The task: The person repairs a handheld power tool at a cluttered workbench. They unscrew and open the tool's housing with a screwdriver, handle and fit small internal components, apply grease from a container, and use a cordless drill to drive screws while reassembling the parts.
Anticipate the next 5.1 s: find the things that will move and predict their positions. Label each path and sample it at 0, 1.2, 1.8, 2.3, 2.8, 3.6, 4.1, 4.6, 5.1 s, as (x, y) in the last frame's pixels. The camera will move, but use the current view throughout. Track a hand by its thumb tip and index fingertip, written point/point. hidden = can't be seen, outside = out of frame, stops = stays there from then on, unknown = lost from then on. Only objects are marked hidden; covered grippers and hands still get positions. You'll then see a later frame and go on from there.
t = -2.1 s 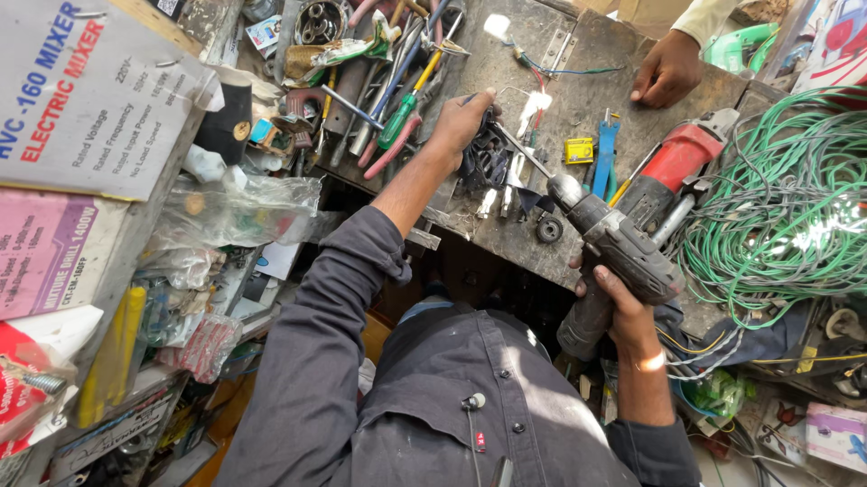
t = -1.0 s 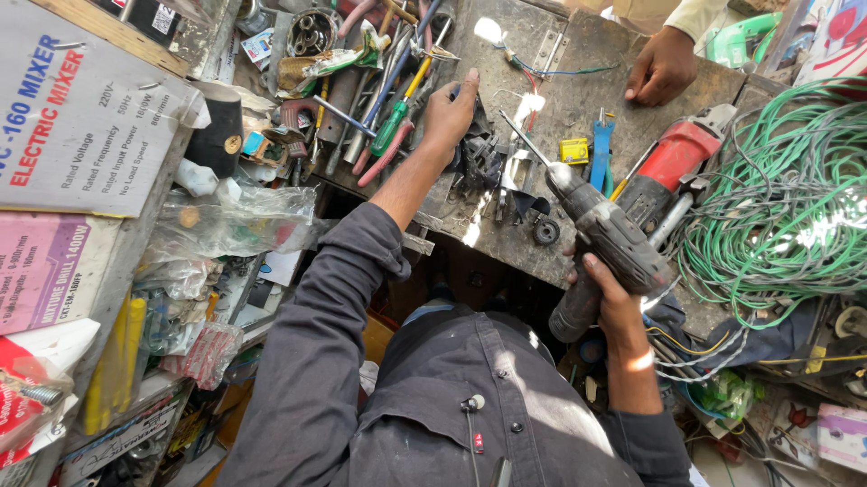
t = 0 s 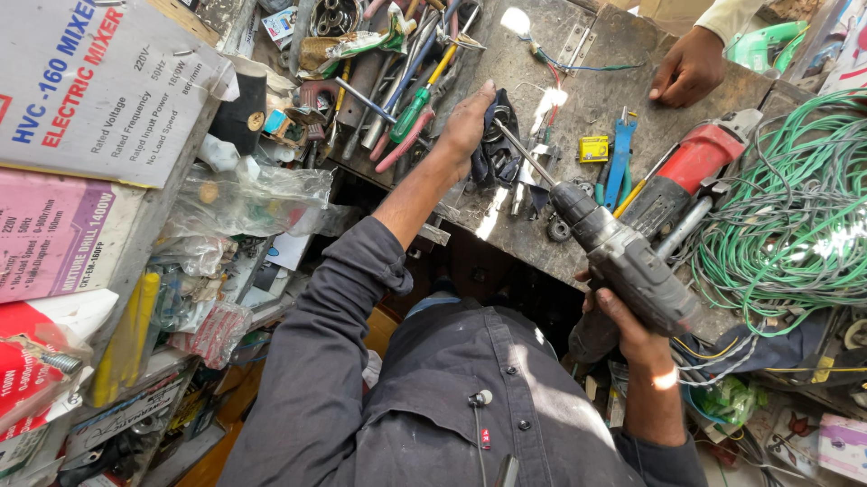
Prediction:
grey cordless drill: (626, 268) (629, 253) (632, 243) (707, 284) (727, 279) (702, 280) stops
dark blue rag: (494, 149) (496, 145) (492, 146) (491, 135) (391, 124) (413, 176) (358, 138) (335, 128) (401, 159)
round metal gear housing: (499, 124) (502, 111) (500, 116) (496, 109) (473, 126) (426, 163) (453, 174) (475, 148) (463, 143)
left hand: (490, 84)/(507, 105) (492, 78)/(512, 100) (505, 84)/(521, 109) (508, 66)/(516, 100) (379, 86)/(392, 78) (419, 154)/(427, 120) (323, 92)/(341, 91) (309, 28)/(304, 17) (409, 106)/(393, 77)
right hand: (600, 290)/(598, 260) (616, 275)/(608, 244) (616, 258)/(607, 235) (676, 304)/(691, 277) (693, 293)/(768, 278) (414, 196)/(422, 137) (447, 200)/(466, 159) (468, 168)/(482, 141) (451, 162)/(464, 144)

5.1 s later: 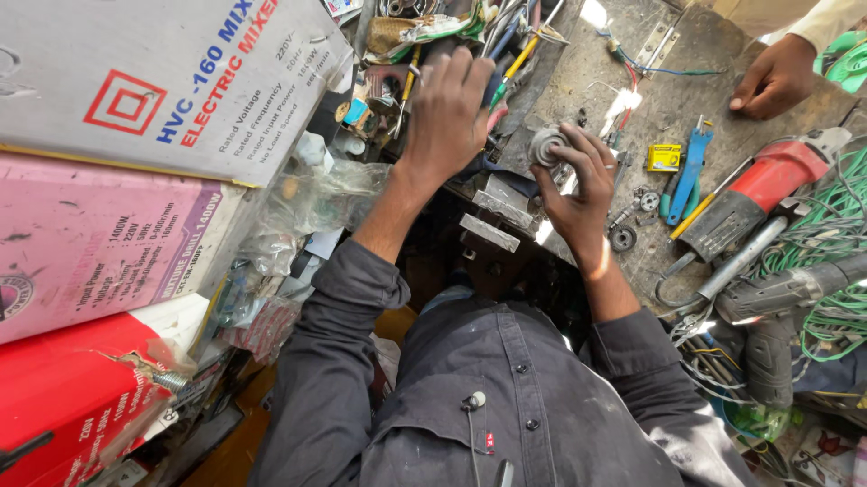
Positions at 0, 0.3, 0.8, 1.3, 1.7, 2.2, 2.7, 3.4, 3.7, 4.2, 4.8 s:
dark blue rag: (490, 162) (501, 174) (466, 124) (447, 151) (489, 145) (452, 120) stops
round metal gear housing: (549, 147) (546, 136) (559, 154) (585, 168) (602, 172) (584, 188) (581, 202) (529, 176) (515, 184) stops
left hand: (497, 104)/(486, 72) (487, 129)/(500, 97) (533, 168)/(564, 111) (524, 193)/(528, 172) (501, 156)/(512, 141) (568, 231)/(586, 150) (570, 231)/(585, 166) (498, 177)/(497, 141) (494, 184)/(493, 154) (533, 195)/(518, 158) (529, 194)/(523, 158)
right hand: (531, 166)/(551, 148) (536, 164)/(551, 143) (570, 166)/(574, 148) (620, 165)/(579, 154) (636, 174)/(594, 160) (622, 191)/(578, 175) (613, 207)/(577, 192) (529, 194)/(536, 173) (514, 200)/(520, 180) (568, 208)/(580, 189) (653, 284)/(660, 274)

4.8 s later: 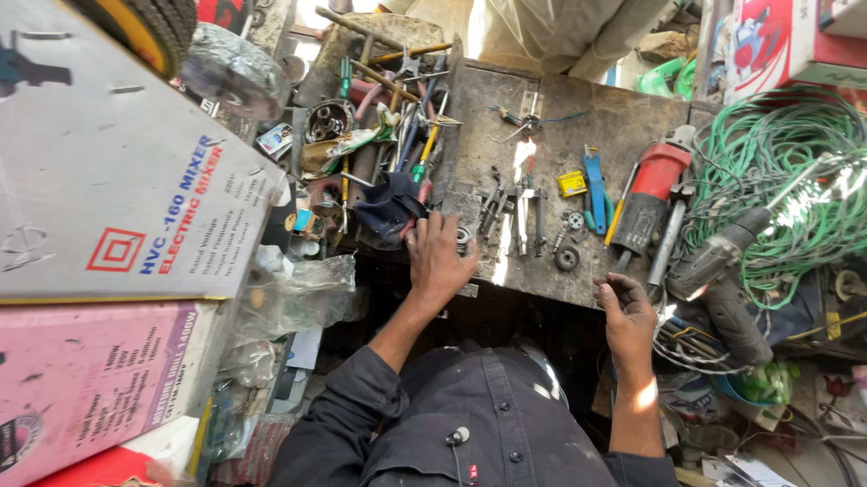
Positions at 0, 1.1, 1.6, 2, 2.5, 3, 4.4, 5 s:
thin yellow-handled tool: (620, 206) (620, 206) (617, 192) (485, 196) (448, 195) (446, 191) (458, 188) (472, 183)
steel claw hammer: (667, 243) (667, 243) (667, 243) (667, 243) (667, 243) (667, 243) (776, 159) (613, 163)
left hand: (471, 244)/(456, 217) (481, 235)/(449, 214) (467, 217)/(466, 206) (483, 190)/(481, 184) (455, 192)/(441, 178) (452, 191)/(448, 183) (460, 201)/(453, 177) (458, 208)/(465, 173)
right hand: (606, 288)/(608, 278) (604, 252)/(601, 234) (645, 232)/(659, 236) (531, 263)/(538, 241) (692, 248)/(697, 243) (679, 246)/(690, 236) (771, 201)/(795, 201) (634, 189)/(621, 151)

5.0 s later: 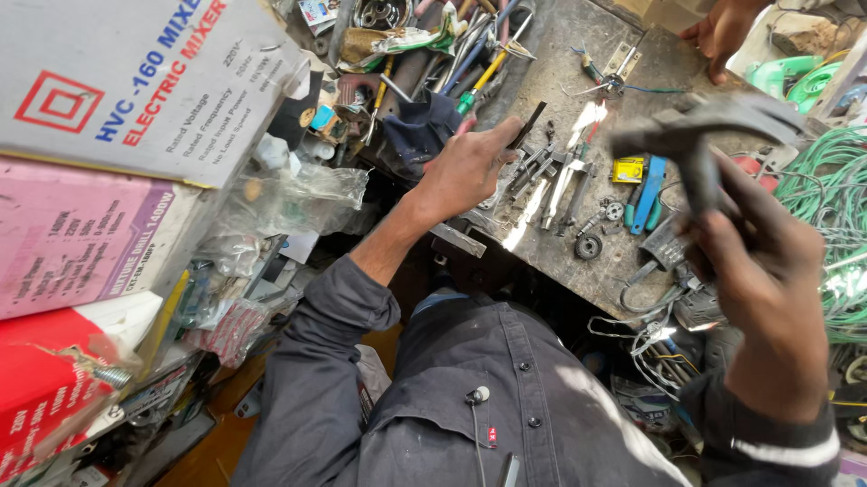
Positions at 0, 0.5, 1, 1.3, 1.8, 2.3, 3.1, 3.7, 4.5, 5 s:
round metal gear housing: (486, 193) (486, 193) (486, 193) (488, 182) (496, 154) (491, 153) (493, 160) (486, 158) (478, 160) (475, 159)
small round bearing: hidden hidden hidden hidden (479, 190) (479, 190) (509, 196) (520, 195) (442, 168) (443, 169)
thin yellow-handled tool: (520, 135) (525, 141) (491, 140) (475, 154) (451, 173) (491, 127) (495, 132) (508, 177) (425, 177) (427, 174)
steel claw hammer: (699, 176) (604, 109) (733, 144) (735, 248) (732, 263) (689, 280) stops
left hand: (495, 159)/(517, 123) (490, 160)/(519, 124) (488, 150)/(489, 137) (502, 192)/(478, 170) (485, 132)/(492, 138) (501, 137)/(498, 140) (496, 143)/(493, 128) (522, 205)/(521, 176) (440, 175)/(450, 160) (441, 177)/(451, 162)
right hand: (706, 212)/(712, 160) (630, 152)/(616, 89) (720, 179)/(754, 133) (719, 268)/(749, 249) (702, 282)/(744, 269) (500, 208)/(496, 184) (519, 197)/(505, 196) (537, 199)/(523, 188) (482, 167)/(487, 161) (482, 173)/(485, 159)

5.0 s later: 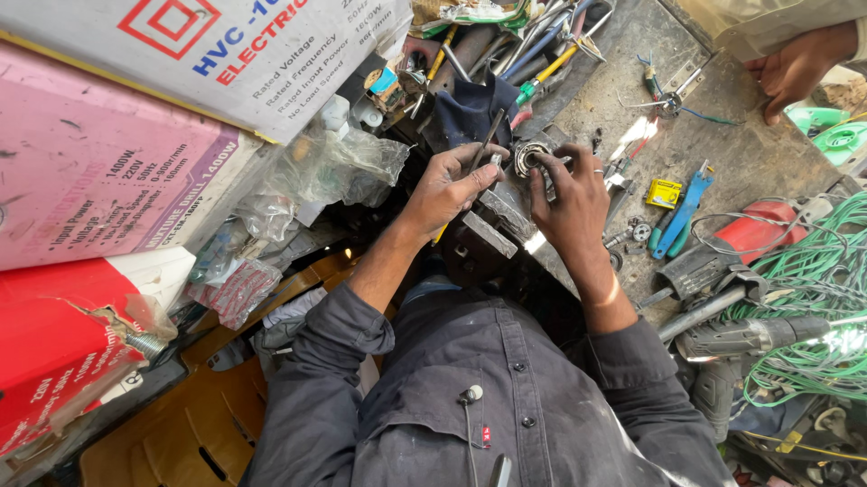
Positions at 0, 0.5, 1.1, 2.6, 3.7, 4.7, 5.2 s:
small round bearing: (496, 161) (499, 163) (499, 163) (587, 254) (599, 279) (609, 303) (608, 297)
thin yellow-handled tool: (475, 162) (480, 163) (480, 163) (562, 237) (575, 270) (564, 269) (562, 268)
left hand: (495, 170)/(506, 156) (499, 172)/(510, 157) (500, 172)/(510, 158) (567, 254)/(598, 245) (598, 304)/(624, 281) (591, 316)/(618, 275) (588, 316)/(613, 263)
right hand: (532, 172)/(539, 158) (531, 176)/(534, 158) (529, 180)/(529, 159) (577, 272)/(624, 240) (606, 282)/(633, 275) (640, 324)/(641, 288) (622, 326)/(636, 274)

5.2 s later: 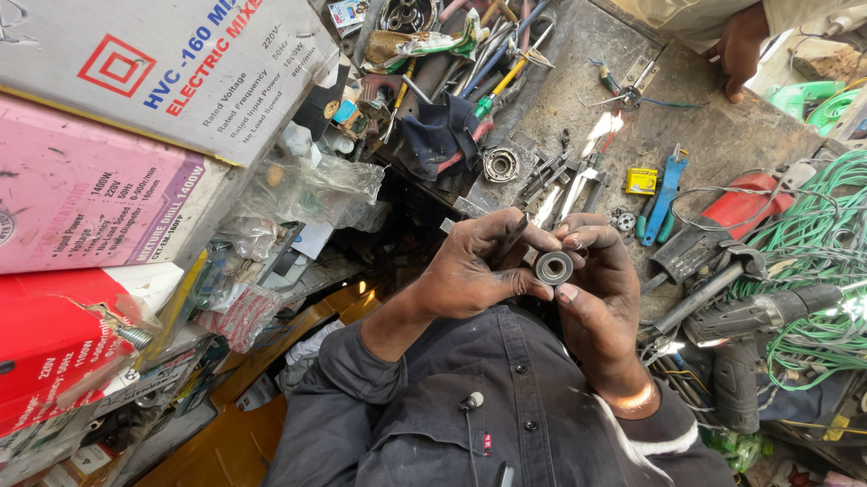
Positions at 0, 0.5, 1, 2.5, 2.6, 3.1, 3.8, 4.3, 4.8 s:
small round bearing: (553, 268) (560, 266) (548, 246) (561, 288) (562, 287) (559, 284) (618, 209) (614, 202) hidden
thin yellow-handled tool: (505, 246) (511, 244) (508, 245) (528, 255) (529, 255) (526, 252) (577, 163) (588, 144) hidden
left hand: (538, 289)/(546, 233) (547, 289)/(546, 253) (527, 248)/(559, 239) (540, 275)/(579, 279) (541, 273)/(577, 281) (538, 268)/(574, 277) (569, 184)/(579, 175) (579, 153)/(582, 144) (575, 205)/(571, 172)
right hand: (566, 292)/(574, 242) (570, 290)/(579, 243) (549, 280)/(581, 248) (538, 300)/(618, 311) (540, 300)/(620, 312) (534, 300)/(615, 299) (601, 213)/(641, 194) (605, 212)/(623, 184) (588, 198)/(593, 182)

